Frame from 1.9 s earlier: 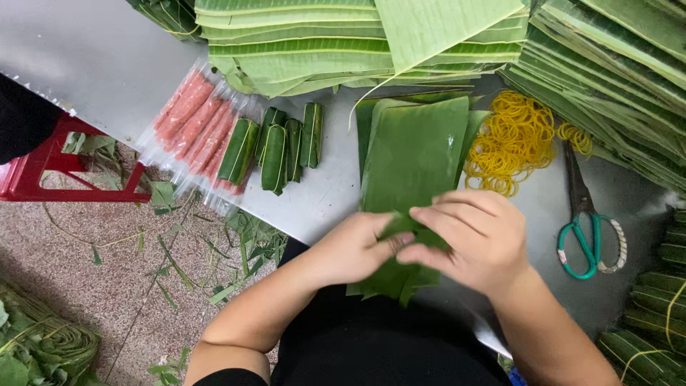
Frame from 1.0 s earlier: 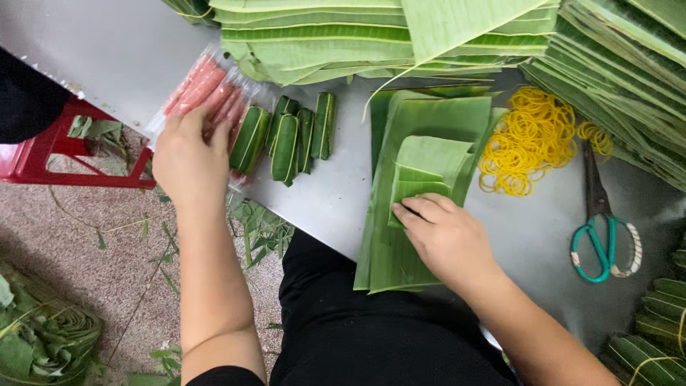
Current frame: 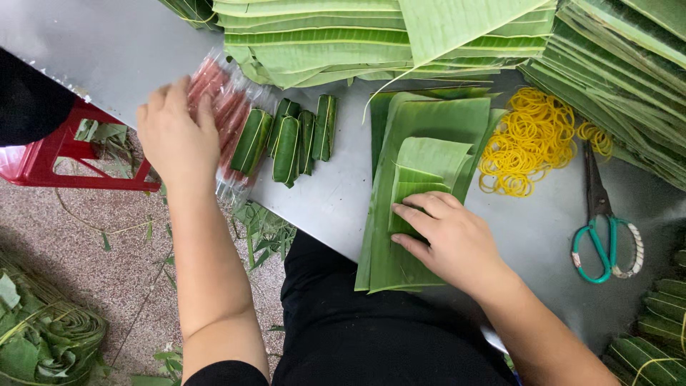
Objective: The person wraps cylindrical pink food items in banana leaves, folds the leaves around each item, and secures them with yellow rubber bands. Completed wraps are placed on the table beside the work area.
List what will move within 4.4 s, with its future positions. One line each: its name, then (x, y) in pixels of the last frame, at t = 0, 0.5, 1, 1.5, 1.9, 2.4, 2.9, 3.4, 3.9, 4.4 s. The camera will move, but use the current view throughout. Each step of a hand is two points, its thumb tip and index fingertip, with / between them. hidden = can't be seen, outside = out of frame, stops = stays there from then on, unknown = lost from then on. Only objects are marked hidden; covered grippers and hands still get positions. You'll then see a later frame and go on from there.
pink sausage in plastic: hidden hidden hidden (344, 205) (409, 207) (424, 215) (420, 212) (426, 208) (422, 213) (419, 214)
left hand: (207, 97)/(189, 81) (203, 101)/(197, 100) (213, 105)/(195, 102) (350, 210)/(345, 206) (395, 205)/(402, 196) (393, 205)/(394, 212) (410, 219)/(403, 212) (410, 214)/(408, 215) (417, 224)/(427, 221) (408, 220)/(419, 204)
right hand: (397, 240)/(396, 209) (397, 239)/(396, 209) (397, 240)/(396, 209) (419, 230)/(408, 200) (435, 226)/(421, 217) (459, 220)/(455, 231) (431, 230)/(441, 206) (439, 228)/(427, 218) (428, 231)/(432, 205) (446, 233)/(435, 213)

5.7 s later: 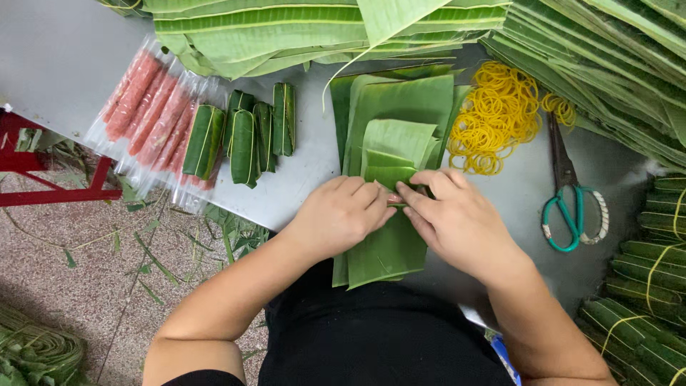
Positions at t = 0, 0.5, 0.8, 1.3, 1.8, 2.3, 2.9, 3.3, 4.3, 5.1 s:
folded banana leaf liner: (394, 163) (395, 155) (390, 161) (380, 152) (378, 197) (394, 178) (392, 169) hidden hidden hidden
dark green banana leaf wrapper: (392, 188) (392, 188) (392, 188) (385, 193) (389, 176) (387, 205) (391, 183) (403, 157) (375, 139) (371, 215)
left hand: (385, 215)/(382, 200) (388, 188)/(386, 170) (379, 205)/(377, 186) (360, 254)/(374, 241) (367, 255)/(380, 241) (394, 194)/(386, 138) (383, 189)/(378, 171) (396, 165)/(391, 148) (380, 162)/(372, 119) (381, 216)/(382, 189)
right hand: (409, 218)/(401, 193) (401, 201)/(403, 186) (402, 204)/(402, 183) (396, 185)/(391, 157) (401, 231)/(393, 205) (400, 227)/(399, 204) (406, 201)/(397, 180) (408, 171)/(409, 151) (399, 161)/(398, 114) (386, 255)/(380, 192)

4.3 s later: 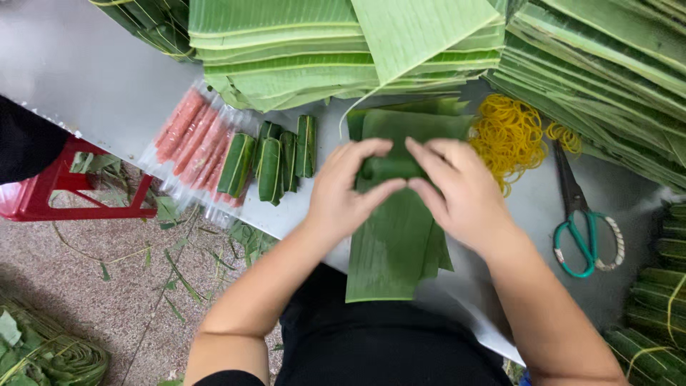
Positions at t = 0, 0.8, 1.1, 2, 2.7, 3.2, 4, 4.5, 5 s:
dark green banana leaf wrapper: (392, 167) (388, 236) (403, 231) (419, 261) (407, 256) (415, 265) (384, 230) (371, 199) (317, 176)
yellow rubber band: hidden hidden hidden hidden hidden hidden (413, 199) (375, 208) (373, 220)
left hand: (395, 186)/(389, 147) (395, 237)/(396, 211) (393, 273)/(396, 184) (391, 261)/(418, 218) (389, 291)/(404, 216) (404, 305)/(411, 212) (380, 278)/(394, 187) (388, 252)/(370, 159) (351, 216)/(318, 145)
right hand: (413, 186)/(412, 143) (399, 275)/(395, 215) (411, 272)/(421, 198) (396, 255)/(391, 247) (422, 218)/(407, 210) (422, 221)/(415, 225) (428, 212)/(433, 209) (408, 269)/(410, 267) (438, 277)/(413, 279)

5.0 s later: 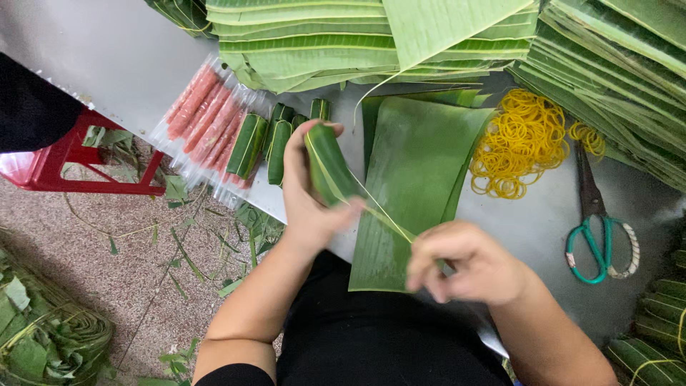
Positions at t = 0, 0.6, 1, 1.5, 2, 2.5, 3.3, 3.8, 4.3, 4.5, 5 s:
dark green banana leaf wrapper: (330, 166) (400, 189) (393, 242) (342, 205) (356, 235) (369, 237) (294, 132) stops
yellow rubber band: (384, 214) (430, 208) (406, 250) (346, 206) (366, 230) (378, 232) (311, 138) hidden hidden hidden hidden
pale banana leaf piece: (445, 26) (445, 26) (445, 26) (445, 26) (445, 26) (445, 26) (398, 60) (320, 180) (196, 155) (179, 193) (150, 168)
thin banana leaf strip: hidden hidden hidden hidden hidden hidden hidden (411, 190) (501, 127) hidden hidden
tapered banana leaf strip: hidden hidden hidden hidden hidden hidden hidden hidden hidden (413, 140) (415, 175)
left hand: (361, 209)/(330, 135) (422, 238)/(388, 151) (388, 301)/(414, 201) (361, 253)/(343, 153) (370, 270)/(391, 191) (386, 273)/(400, 193) (339, 205)/(335, 159) (325, 172)/(340, 158) (225, 161)/(230, 116) (230, 183)/(269, 152) (188, 164)/(205, 122)
right hand: (447, 275)/(420, 276) (425, 229)/(414, 192) (438, 207)/(408, 202) (397, 173)/(387, 161) (395, 227)/(394, 218) (404, 266)/(411, 259) (409, 133)/(394, 142) (420, 197)/(412, 230) (664, 149)/(637, 153) (385, 203)/(373, 177) (586, 139)/(588, 175)

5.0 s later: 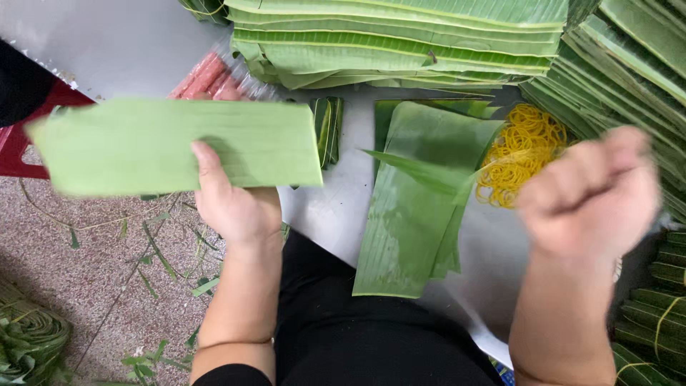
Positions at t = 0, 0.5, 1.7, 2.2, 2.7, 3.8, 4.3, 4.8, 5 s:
pale banana leaf piece: (182, 146) (327, 129) (321, 128) (335, 176) (341, 151) hidden (210, 155) (406, 232) (387, 273)
wide pale banana leaf piece: hidden hidden hidden hidden (488, 11) (273, 99) (83, 158) (417, 211) (397, 251)
bright green banana leaf piece: hidden hidden hidden hidden hidden (428, 47) (524, 0) (449, 162) (400, 214)
tapered banana leaf strip: (429, 174) (452, 127) (282, 267) hidden hidden hidden hidden hidden hidden
left hand: (205, 146)/(221, 103) (350, 178)/(381, 148) (333, 159)/(372, 135) (350, 195)/(378, 170) (313, 147)/(363, 122) (316, 134)/(316, 115) (53, 186)/(48, 121) (398, 222)/(419, 210) (367, 187)/(403, 195)
right hand: (599, 149)/(598, 182) (362, 192)/(364, 179) (325, 262)/(331, 234) unknown

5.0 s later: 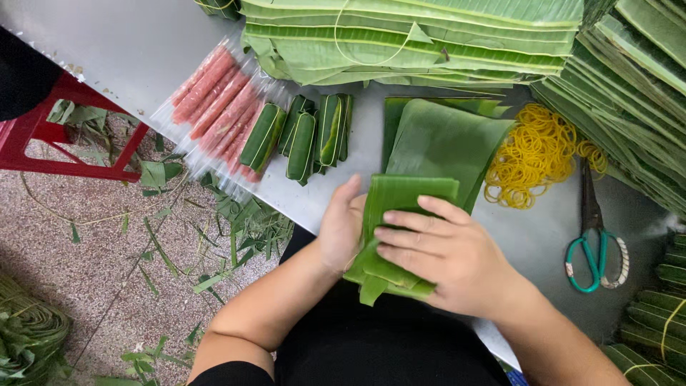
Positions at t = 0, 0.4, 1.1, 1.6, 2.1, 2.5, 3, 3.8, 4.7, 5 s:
pale banana leaf piece: (391, 273) (406, 259) (397, 275) (437, 162) (438, 162) (443, 162) (446, 160) (438, 159) (431, 174) (392, 193)
wide pale banana leaf piece: (402, 252) (412, 248) (399, 270) (435, 170) (434, 171) (439, 173) (442, 168) (436, 165) (429, 180) (391, 200)
bright green banana leaf piece: (405, 214) (416, 237) (399, 260) (430, 188) (424, 190) (430, 196) (431, 191) (433, 181) (424, 192) (387, 216)
pink sausage in plastic: hidden hidden hidden (239, 101) (360, 197) (421, 219) (423, 214) hidden hidden hidden
dark green banana leaf sheet: (439, 161) (439, 161) (439, 161) (439, 161) (439, 161) (439, 161) (439, 161) (439, 161) (440, 188) (423, 176)
left hand: (372, 186)/(408, 195) (411, 216)/(434, 216) (407, 253)/(420, 248) (242, 112)/(231, 94) (366, 211)/(370, 178) (394, 207)/(388, 206) (403, 239)/(414, 212) (416, 201)/(429, 184) (388, 273)/(407, 257) (387, 269)/(401, 250)
right hand: (401, 289)/(388, 255) (459, 203)/(462, 198) (400, 253)/(405, 193) (417, 230)/(409, 204) (409, 239)/(411, 198) (444, 230)/(444, 245) (428, 253)/(434, 220) (437, 207)/(440, 190) (431, 213)/(443, 195) (406, 233)/(404, 216)

